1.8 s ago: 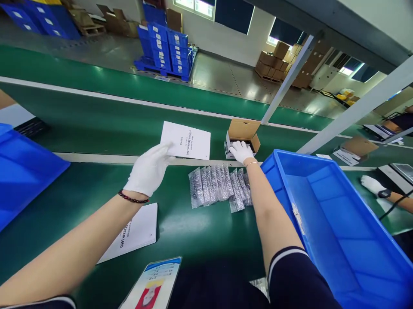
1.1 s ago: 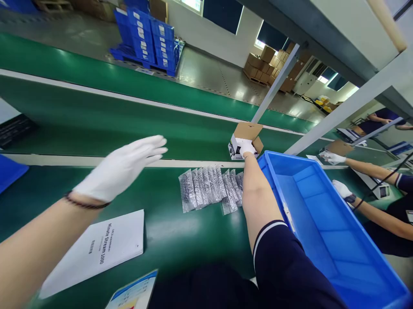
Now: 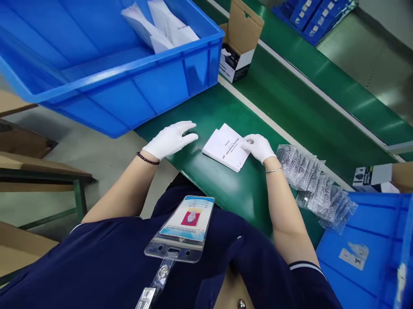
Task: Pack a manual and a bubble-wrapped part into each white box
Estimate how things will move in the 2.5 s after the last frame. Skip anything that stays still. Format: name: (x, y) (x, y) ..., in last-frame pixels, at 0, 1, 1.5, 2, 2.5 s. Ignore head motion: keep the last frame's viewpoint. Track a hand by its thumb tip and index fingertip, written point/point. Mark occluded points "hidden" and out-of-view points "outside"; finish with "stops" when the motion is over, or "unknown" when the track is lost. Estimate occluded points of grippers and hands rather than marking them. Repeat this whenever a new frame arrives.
white printed manual: (230, 146) (245, 92) (243, 89) (246, 102) (242, 95)
bubble-wrapped part: (285, 162) (280, 159) (289, 138) (259, 84) (277, 87)
left hand: (198, 136)/(198, 125) (238, 105)/(241, 104) (236, 102)/(237, 106) (235, 102)/(239, 104) (235, 100)/(241, 93)
right hand: (243, 146)/(243, 141) (276, 159)/(298, 152) (286, 135)/(292, 134) (264, 81)/(263, 81) (245, 99)/(246, 94)

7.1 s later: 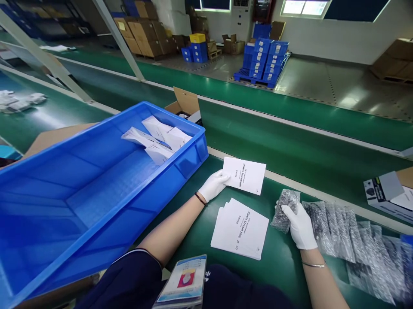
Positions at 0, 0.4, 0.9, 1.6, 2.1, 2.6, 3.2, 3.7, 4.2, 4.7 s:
white printed manual: (245, 176) (244, 176) (245, 175) (242, 177) (239, 193) (241, 197) (236, 164) (253, 145) (309, 163) (309, 163)
white printed manual: (246, 229) (246, 229) (246, 229) (246, 229) (246, 229) (246, 229) (246, 229) (246, 229) (246, 225) (249, 202)
bubble-wrapped part: hidden (284, 211) (281, 211) (281, 210) (251, 146) (225, 134) (238, 140) hidden hidden hidden
left hand: (232, 176)/(234, 170) (232, 176)/(234, 170) (231, 176)/(234, 170) (230, 175)/(233, 171) (230, 182)/(235, 178) (229, 185)/(231, 185) (223, 165)/(228, 158) (223, 165)/(228, 162) (227, 168)/(232, 165) (240, 196)/(240, 189)

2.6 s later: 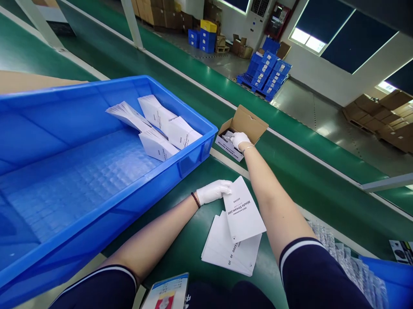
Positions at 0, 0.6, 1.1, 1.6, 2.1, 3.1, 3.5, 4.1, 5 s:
white printed manual: (243, 209) (244, 173) (258, 156) (313, 187) stops
white printed manual: (235, 247) (235, 247) (235, 247) (239, 237) (249, 215) (240, 176) (233, 164) (244, 188) (242, 181)
bubble-wrapped part: (230, 137) (249, 149) hidden hidden hidden hidden hidden hidden hidden
bubble-wrapped part: (303, 244) (303, 244) (303, 244) (303, 244) hidden (280, 226) (275, 222) (276, 224) (281, 215)
left hand: (233, 194)/(233, 194) (229, 172)/(233, 164) (228, 171)/(231, 168) (232, 175)/(235, 172) (241, 207)/(240, 199) (228, 176)/(232, 171) (228, 176)/(231, 163) (239, 189)/(239, 183) (238, 186)/(230, 186)
right hand: (233, 136)/(234, 135) (235, 183)/(229, 171) (245, 160)/(252, 149) (235, 238)/(241, 208) (276, 215)/(277, 208) (283, 223)/(278, 210) (279, 214)/(271, 210) (280, 221)/(275, 208) (281, 216)/(281, 205)

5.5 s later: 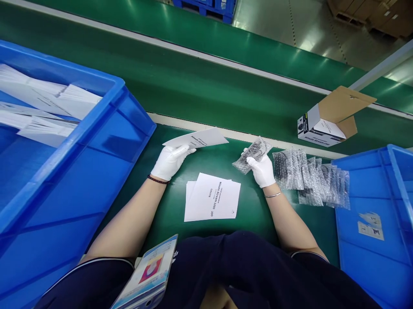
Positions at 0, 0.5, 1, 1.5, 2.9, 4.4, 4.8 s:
white printed manual: (196, 139) (195, 131) (191, 143) (180, 143) (194, 152) stops
left hand: (190, 145)/(190, 144) (185, 139)/(183, 138) (180, 137)/(178, 141) (168, 129)/(175, 134) (176, 135)/(180, 142) stops

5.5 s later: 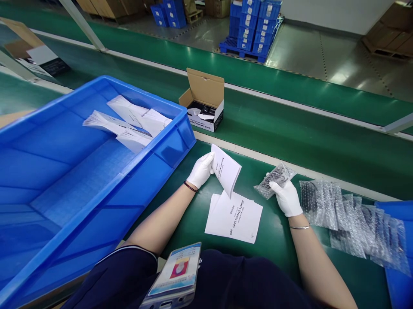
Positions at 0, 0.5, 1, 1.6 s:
white printed manual: (226, 170) (231, 171) (231, 173) (231, 151)
bubble-wrapped part: (274, 180) (258, 151) (216, 117) hidden
left hand: (214, 153)/(214, 160) (217, 154)/(217, 162) (218, 154)/(218, 163) (218, 154)/(219, 152)
right hand: (270, 181)/(270, 172) (256, 150)/(257, 141) (218, 113)/(218, 113) (223, 140)/(221, 129)

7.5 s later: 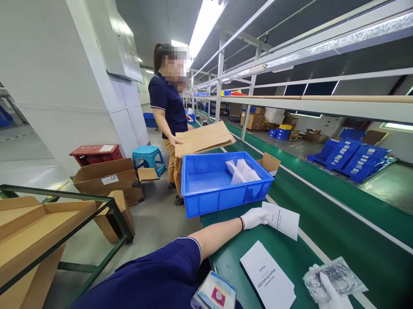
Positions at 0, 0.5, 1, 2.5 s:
white printed manual: hidden hidden (274, 220) (285, 229)

